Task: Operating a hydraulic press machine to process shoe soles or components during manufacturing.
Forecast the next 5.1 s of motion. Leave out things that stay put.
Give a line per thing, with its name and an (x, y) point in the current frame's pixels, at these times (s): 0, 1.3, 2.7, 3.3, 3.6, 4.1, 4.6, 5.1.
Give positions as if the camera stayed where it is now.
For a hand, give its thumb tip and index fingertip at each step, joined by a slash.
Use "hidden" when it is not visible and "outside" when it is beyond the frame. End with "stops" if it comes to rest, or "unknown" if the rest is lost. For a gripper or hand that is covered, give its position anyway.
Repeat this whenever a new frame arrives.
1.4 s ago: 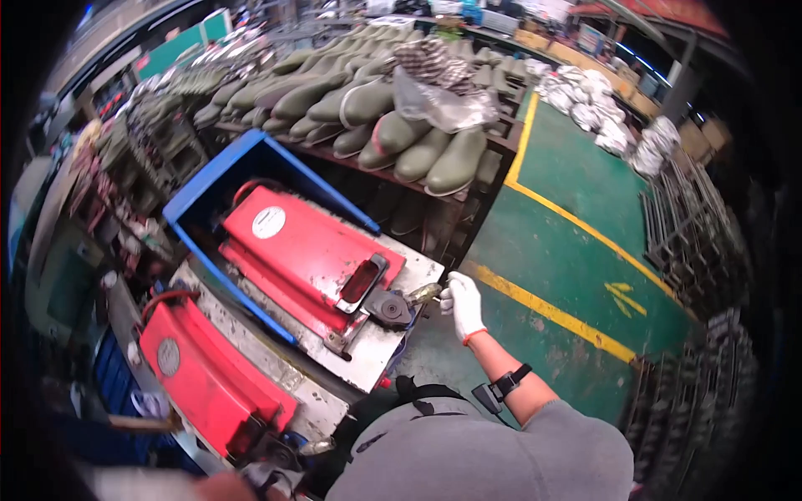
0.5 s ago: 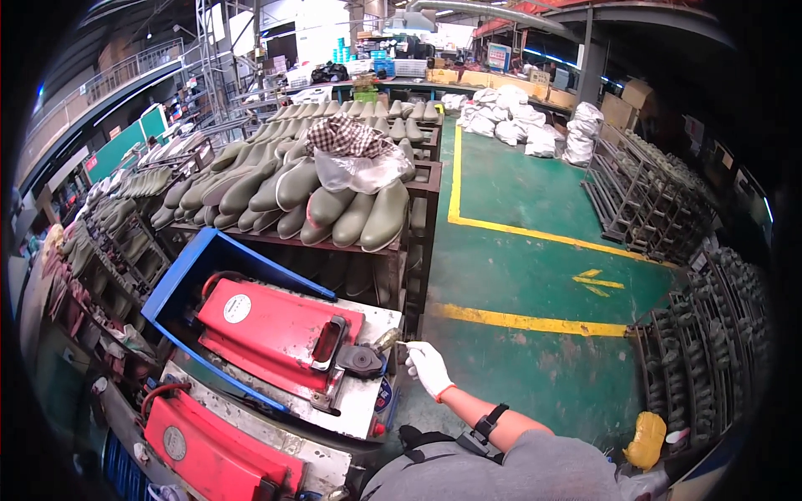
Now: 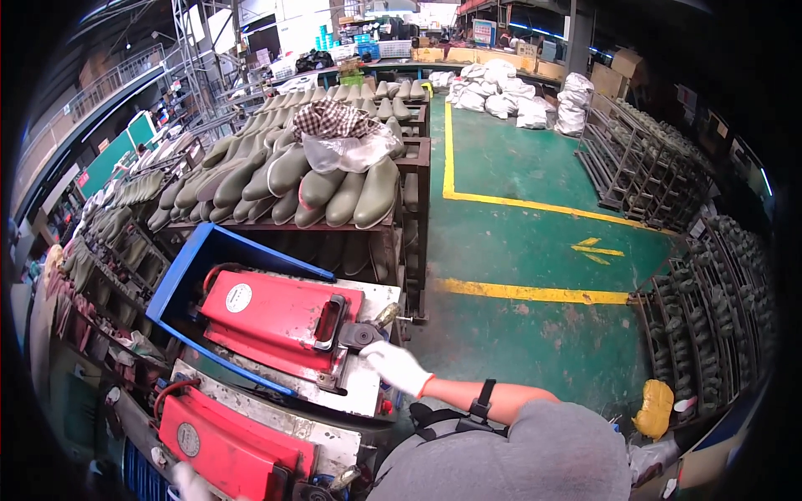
left hand: (246, 490)/(214, 470) (299, 469)/(301, 480) stops
right hand: (370, 360)/(364, 357) (340, 489)/(331, 476) stops

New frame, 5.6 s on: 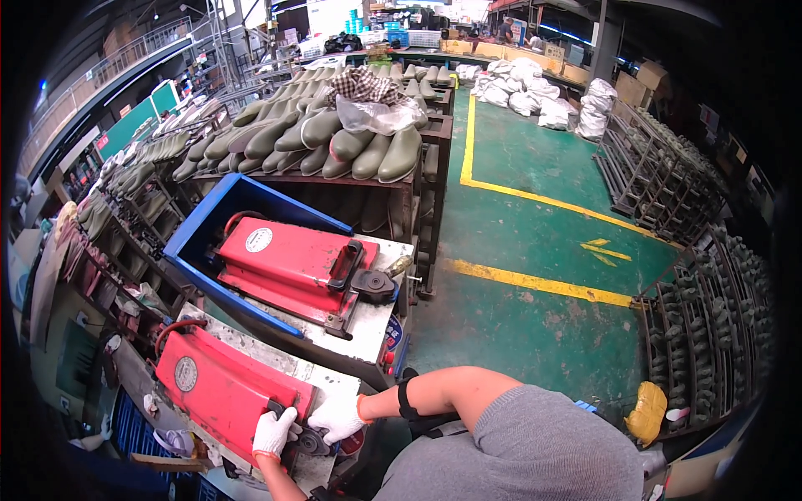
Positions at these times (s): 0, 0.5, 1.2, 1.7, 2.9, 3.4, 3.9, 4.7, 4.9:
red press lid with grey oval label: (228, 392) (228, 392) (228, 392) (224, 392) (170, 386) stops
brass-colored rotary lever: (330, 426) (331, 428) (337, 467) stops
black shoe on a last: hidden hidden hidden hidden (224, 398) outside outside outside outside
left hand: (291, 409)/(295, 424) (290, 410)/(295, 424) (290, 409)/(295, 424) (281, 421)/(270, 421) (236, 476)/(204, 467) outside outside outside outside
right hand: (330, 440)/(325, 427) (328, 443)/(319, 427) (331, 479)/(352, 479) (316, 457)/(335, 451) (249, 422)/(231, 381) outside/(262, 499) (304, 445)/(293, 440) (305, 439)/(297, 437) (306, 435)/(299, 435)

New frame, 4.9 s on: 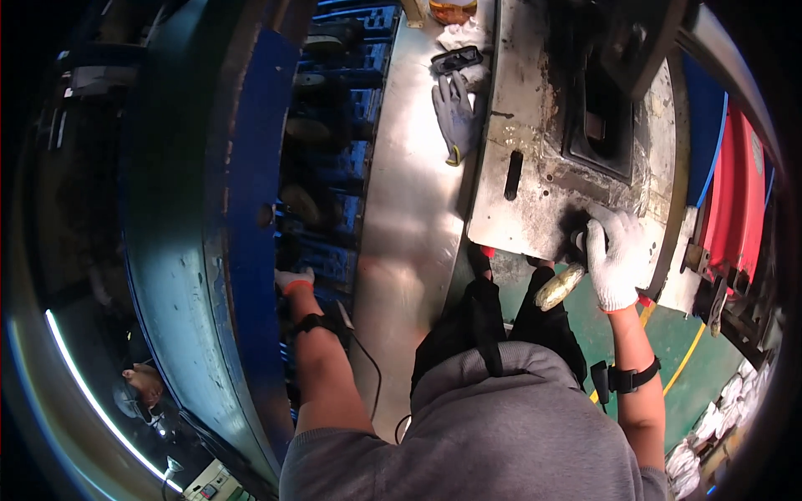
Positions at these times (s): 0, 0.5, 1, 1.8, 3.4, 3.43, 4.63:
red press lid with grey oval label: hidden hidden hidden (721, 55) (596, 80) (599, 80) (607, 74)
red press lid with white oval label: (737, 207) (737, 207) (737, 207) (737, 207) (737, 207) (737, 207) (717, 161)
brass-colored rotary lever: (559, 287) (559, 287) (559, 287) (559, 287) (623, 295) (627, 289) hidden
brass-colored rotary lever: (716, 319) (716, 319) (716, 319) (716, 319) (716, 319) (716, 319) (690, 320)
black shoe on a last: hidden (293, 258) (385, 257) (589, 84) hidden hidden hidden
left hand: (271, 265)/(281, 268) (265, 260)/(276, 256) (361, 287)/(393, 244) unknown
right hand: (596, 224)/(594, 210) (595, 225)/(592, 212) (528, 267)/(523, 233) (578, 99)/(606, 63) (603, 284)/(581, 282) (609, 281)/(589, 278) (685, 319)/(679, 314)

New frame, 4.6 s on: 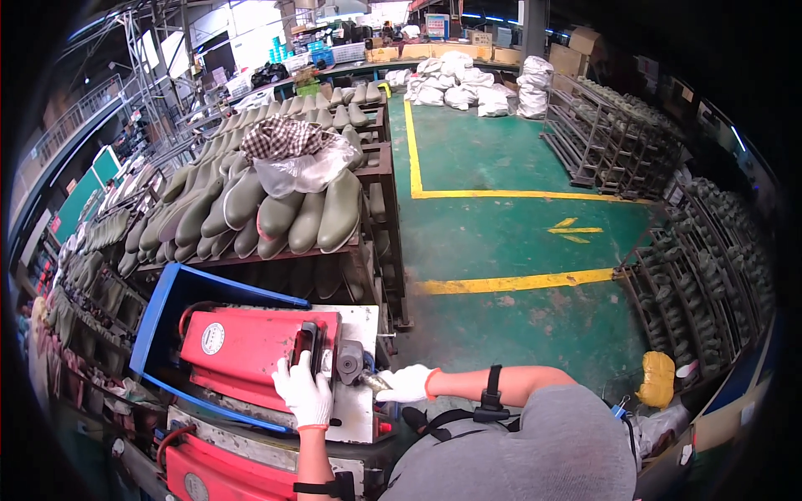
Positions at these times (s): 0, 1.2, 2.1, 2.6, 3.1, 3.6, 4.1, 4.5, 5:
red press lid with white oval label: (254, 356) (193, 300) stops
black shoe on a last: hidden (298, 385) outside outside outside outside outside hidden hidden
black shoe on a last: hidden hidden hidden hidden hidden outside outside outside (272, 373)
left hand: (320, 376)/(304, 354) (246, 472)/(228, 457) outside outside unknown
right hand: (375, 391)/(383, 375) (295, 382)/(297, 382) outside outside outside outside outside outside (284, 381)/(265, 349)

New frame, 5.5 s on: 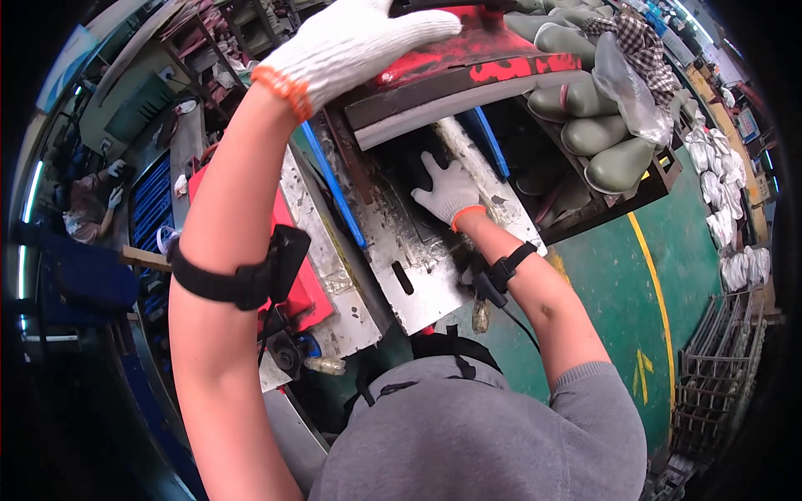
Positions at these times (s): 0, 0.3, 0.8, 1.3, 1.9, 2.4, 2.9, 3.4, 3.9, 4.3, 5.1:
red press lid with white oval label: (464, 69) (454, 88) (408, 129) (410, 142) (425, 140) (441, 149) stops
brass-colored rotary lever: (481, 316) (481, 316) (482, 312) (477, 308) (492, 246) hidden hidden hidden hidden hidden hidden
black shoe on a last: (411, 165) (428, 180) hidden hidden hidden hidden hidden hidden hidden hidden hidden
left hand: (442, 12)/outside (451, 23)/(431, 12) (471, 176)/(485, 147) (468, 221)/(469, 204) (464, 215)/(467, 194) (478, 234)/(482, 203) (468, 216)/(471, 196) (465, 215)/(466, 196) (480, 228)/(484, 200) stops
right hand: (419, 195)/(429, 155) (448, 193)/(459, 168) (472, 297)/(469, 321) (471, 293)/(461, 305) (500, 230)/(505, 212) unknown

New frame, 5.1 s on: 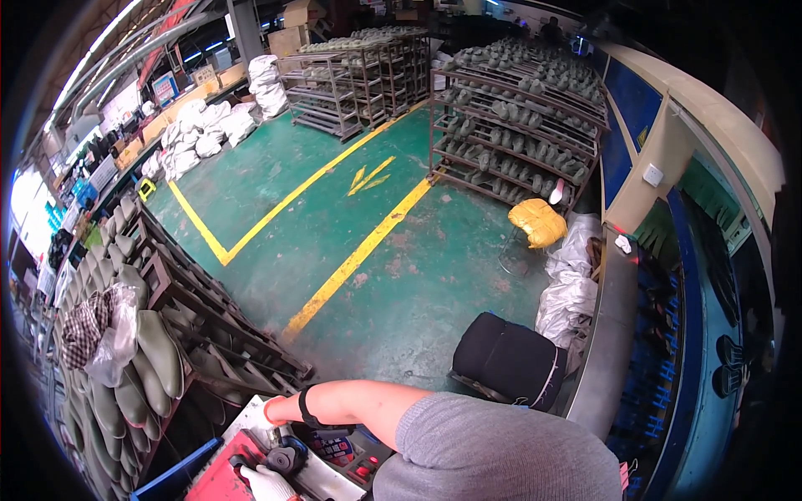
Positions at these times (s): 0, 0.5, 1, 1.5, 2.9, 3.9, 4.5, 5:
left hand: (260, 466)/(239, 463) (259, 465)/(241, 464) (260, 466)/(240, 464) (260, 467)/(240, 464) (282, 476)/(258, 477) outside outside outside

